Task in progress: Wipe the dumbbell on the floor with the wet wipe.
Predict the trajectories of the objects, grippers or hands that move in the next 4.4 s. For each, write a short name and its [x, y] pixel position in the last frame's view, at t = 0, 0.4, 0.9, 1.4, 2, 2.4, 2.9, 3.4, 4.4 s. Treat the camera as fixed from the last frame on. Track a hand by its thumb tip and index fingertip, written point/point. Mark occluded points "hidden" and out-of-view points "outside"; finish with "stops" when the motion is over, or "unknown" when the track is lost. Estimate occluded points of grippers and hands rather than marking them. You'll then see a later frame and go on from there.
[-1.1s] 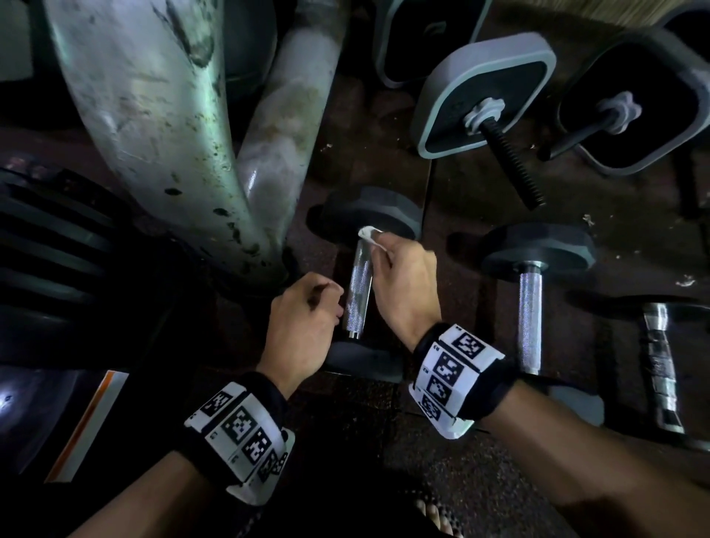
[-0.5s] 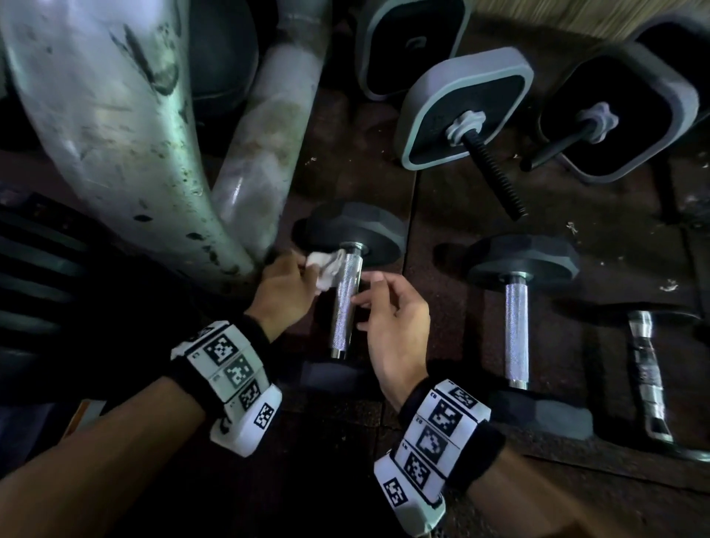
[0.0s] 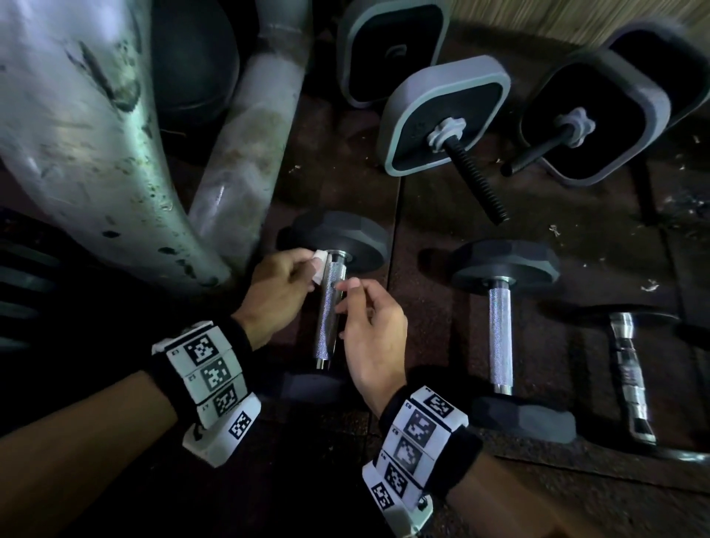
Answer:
white wet wipe: [319, 265] [335, 281] [352, 278] [350, 306] [344, 321] [341, 342] [345, 317] [345, 269] [327, 265]
left hand: [317, 259]/[327, 270] [319, 270]/[307, 263] [285, 321]/[291, 317] [283, 326]/[293, 319] [280, 331]/[291, 320] [280, 332]/[290, 319] [279, 331]/[293, 321] [279, 331]/[293, 322] [271, 332]/[278, 322]
right hand: [355, 278]/[336, 285] [344, 274]/[342, 270] [346, 279]/[335, 288] [345, 305]/[334, 313] [338, 330]/[321, 336] [340, 352]/[326, 357] [345, 327]/[330, 330] [346, 279]/[336, 281] [324, 266]/[320, 265]

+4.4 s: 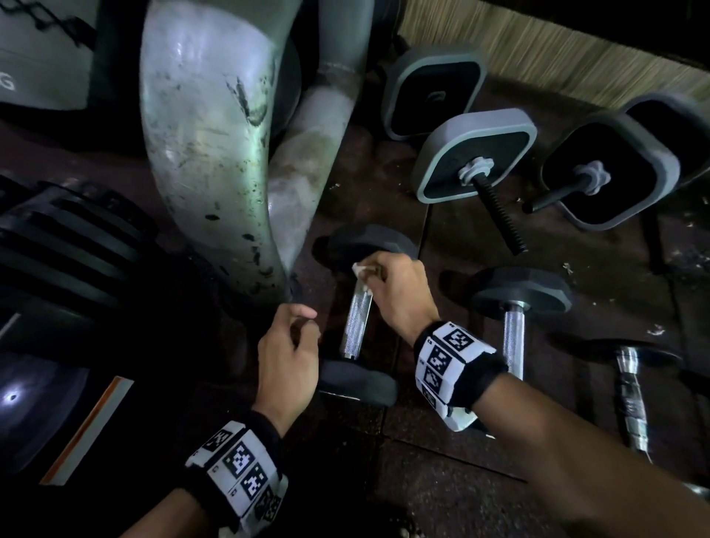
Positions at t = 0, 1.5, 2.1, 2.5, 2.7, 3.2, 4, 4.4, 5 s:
white wet wipe: [362, 272] [356, 275] [351, 284] [350, 310] [356, 279] [342, 309] [341, 313] [339, 328] [352, 286]
left hand: [308, 324]/[315, 316] [359, 276]/[359, 282] [353, 283]/[357, 299] [347, 311]/[354, 326] [354, 278]/[363, 287] [343, 296]/[354, 307] [344, 312]/[346, 327] [345, 319]/[343, 334] [357, 286]/[353, 304]
right hand: [359, 272]/[355, 271] [383, 324]/[356, 340] [381, 335]/[359, 350] [378, 337]/[359, 351] [380, 340]/[360, 352] [379, 338]/[358, 351] [384, 347]/[365, 347] [382, 345]/[358, 348] [381, 343]/[359, 351]

